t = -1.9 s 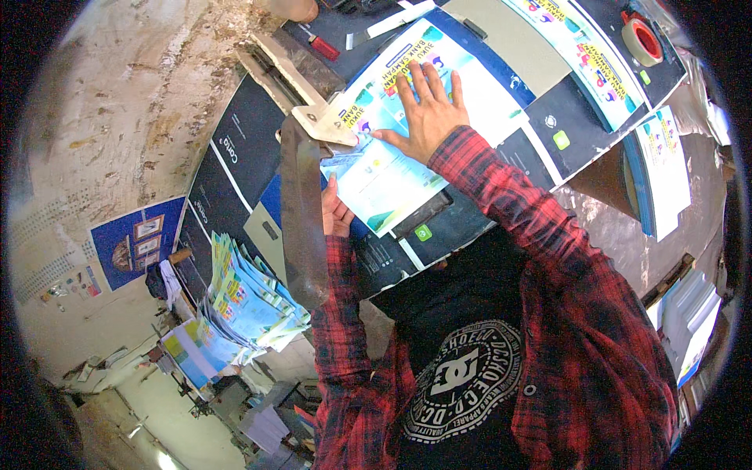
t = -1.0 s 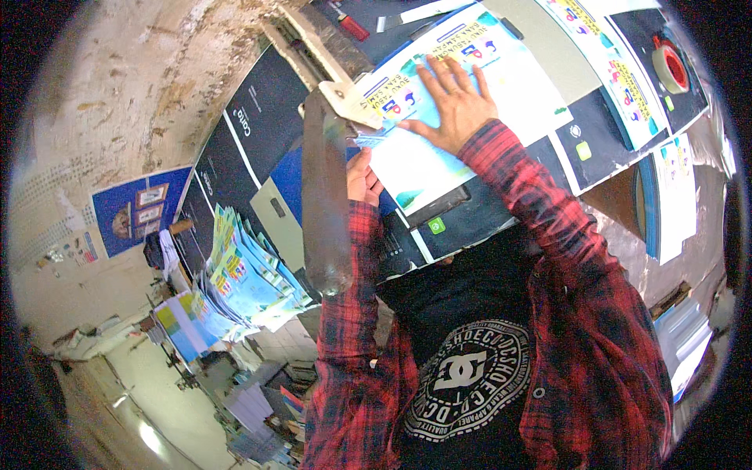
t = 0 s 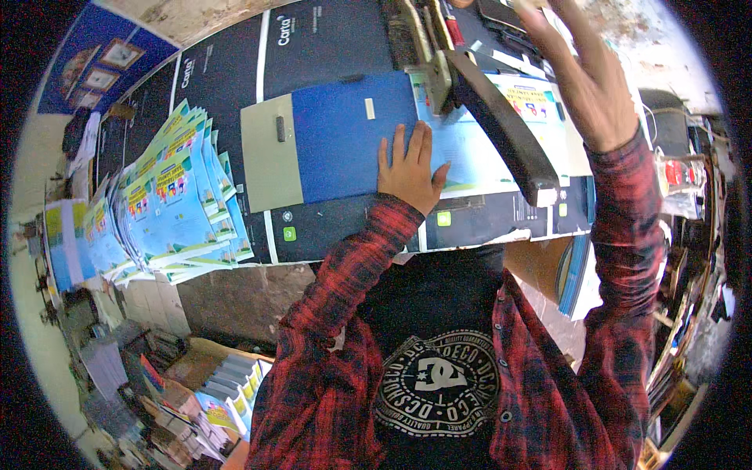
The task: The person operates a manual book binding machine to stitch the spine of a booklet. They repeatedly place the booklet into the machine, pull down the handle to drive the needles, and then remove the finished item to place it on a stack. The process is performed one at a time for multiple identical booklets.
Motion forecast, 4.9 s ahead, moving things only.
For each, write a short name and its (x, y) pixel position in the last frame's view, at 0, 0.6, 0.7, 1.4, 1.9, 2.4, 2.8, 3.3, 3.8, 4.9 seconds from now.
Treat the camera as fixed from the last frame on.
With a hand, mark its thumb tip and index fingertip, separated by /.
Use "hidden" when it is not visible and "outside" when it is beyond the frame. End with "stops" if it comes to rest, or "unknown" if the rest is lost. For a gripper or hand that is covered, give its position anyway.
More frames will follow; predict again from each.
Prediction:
light blue printed booklet: (493, 135) (491, 139) (496, 136) (478, 127) (451, 130) (460, 135) (461, 139) (398, 137) (410, 138) (419, 135)
dark metal binding machine handle: (503, 123) (481, 128) (506, 119) (506, 119) (506, 119) (482, 146) (510, 127) stops
left hand: (447, 165)/(427, 129) (447, 165)/(426, 127) (448, 163)/(429, 125) (421, 162)/(416, 131) (406, 162)/(397, 133) (410, 161)/(404, 131) (395, 128)/(377, 120) (311, 134)/(317, 138) (381, 153)/(359, 115) (423, 165)/(396, 130)
right hand: (517, 29)/outside (450, 167)/(456, 90) (513, 93)/(495, 46) (528, 127)/(540, 100) (455, 42)/outside (435, 166)/(447, 95) (507, 166)/(522, 123) (434, 163)/(453, 112) (455, 154)/(466, 113) (548, 74)/(536, 62)

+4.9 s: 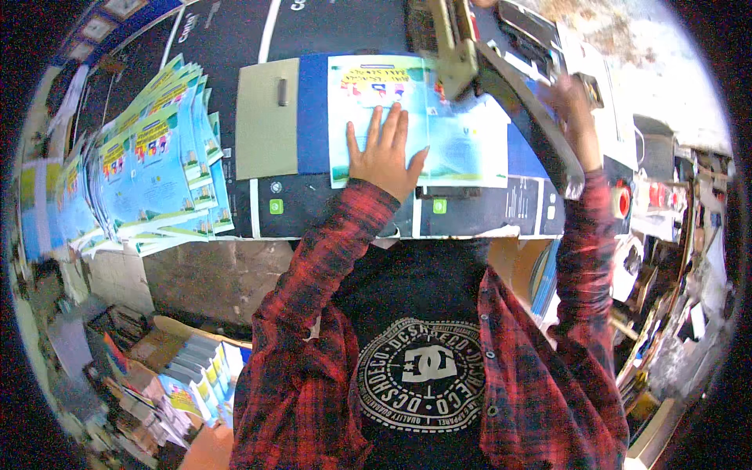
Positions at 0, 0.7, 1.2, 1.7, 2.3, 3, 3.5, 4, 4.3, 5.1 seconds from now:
light blue printed booklet: (423, 121) (387, 115) (391, 124) (391, 116) (167, 153) (168, 146) stops
light blue printed booklet: (594, 178) (594, 178) (594, 178) (594, 178) (594, 178) (579, 157) (594, 183) (596, 209) (534, 211) (461, 167)
dark metal binding machine handle: (532, 117) (532, 117) (491, 136) (536, 123) stops
left hand: (424, 151)/(402, 112) (390, 143)/(371, 108) (387, 152)/(370, 118) (317, 126)/(290, 116) (112, 172)/(115, 168) (183, 244)/(166, 194) (409, 297)/(403, 263) (573, 262)/(573, 179) (509, 239)/(488, 199) (356, 162)/(355, 155)
right hand: (563, 84)/(550, 71) (536, 111)/(528, 103) (426, 171)/(472, 113) (504, 104)/(503, 91) (535, 181)/(554, 162) (575, 164)/(591, 169) (464, 193)/(476, 171) (613, 220)/(613, 208) (547, 199)/(546, 199) (522, 161)/(542, 158)

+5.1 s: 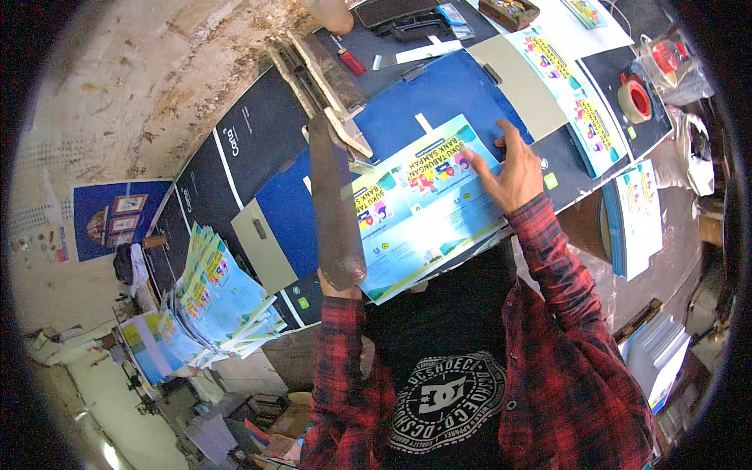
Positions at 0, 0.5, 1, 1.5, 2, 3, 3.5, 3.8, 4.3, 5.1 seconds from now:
light blue printed booklet: (411, 206) (405, 188) (417, 163) (421, 144) (423, 142) (429, 143) (425, 141) (422, 146) (417, 157) (441, 125)
left hand: (341, 243)/(344, 234) (337, 221)/(336, 214) (352, 213)/(351, 202) (344, 187)/(351, 184) (341, 181)/(349, 179) (338, 181)/(345, 179) (354, 177)/(352, 175) (403, 209)/(368, 181) (402, 197)/(366, 176) (412, 191)/(383, 163)
right hand: (468, 156)/(498, 130) (447, 148)/(457, 114) (432, 158)/(453, 121) (430, 138)/(447, 102) (420, 136)/(443, 97) (378, 157)/(395, 113) (402, 147)/(416, 100) (427, 134)/(427, 94) (225, 171)/(220, 84) (498, 97)/(520, 58)

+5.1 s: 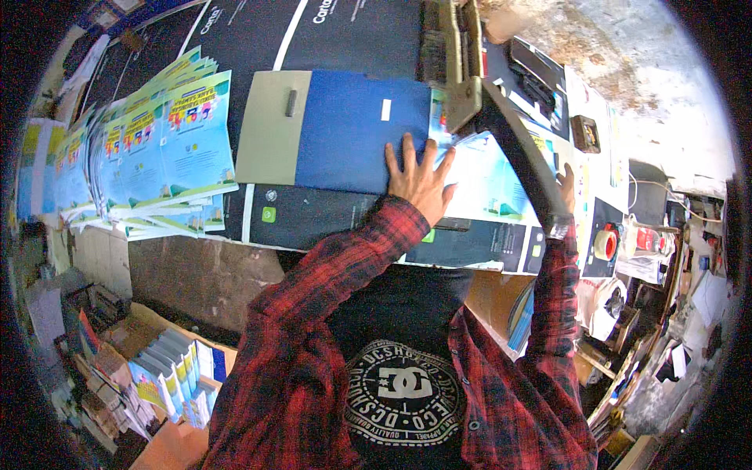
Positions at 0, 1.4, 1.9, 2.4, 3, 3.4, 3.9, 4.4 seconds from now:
light blue printed booklet: (499, 159) (469, 155) (412, 147) (421, 148) (419, 149) (420, 149) (413, 147) (382, 142)
dark metal binding machine handle: (526, 153) (526, 153) (526, 153) (526, 153) (526, 153) (494, 152) (527, 152) (527, 152)
left hand: (453, 185)/(452, 148) (416, 163)/(382, 129) (317, 126)/(316, 133) (343, 122)/(309, 87) (422, 186)/(401, 142) (419, 188)/(400, 144) (413, 183)/(391, 138) (385, 176)/(361, 134)
right hand: (536, 173)/(565, 163) (525, 149)/(534, 126) (421, 175)/(459, 141) (445, 175)/(480, 149) (486, 94)/(518, 29) (449, 171)/(480, 107) (512, 160)/(498, 154) (559, 101)/(552, 64)

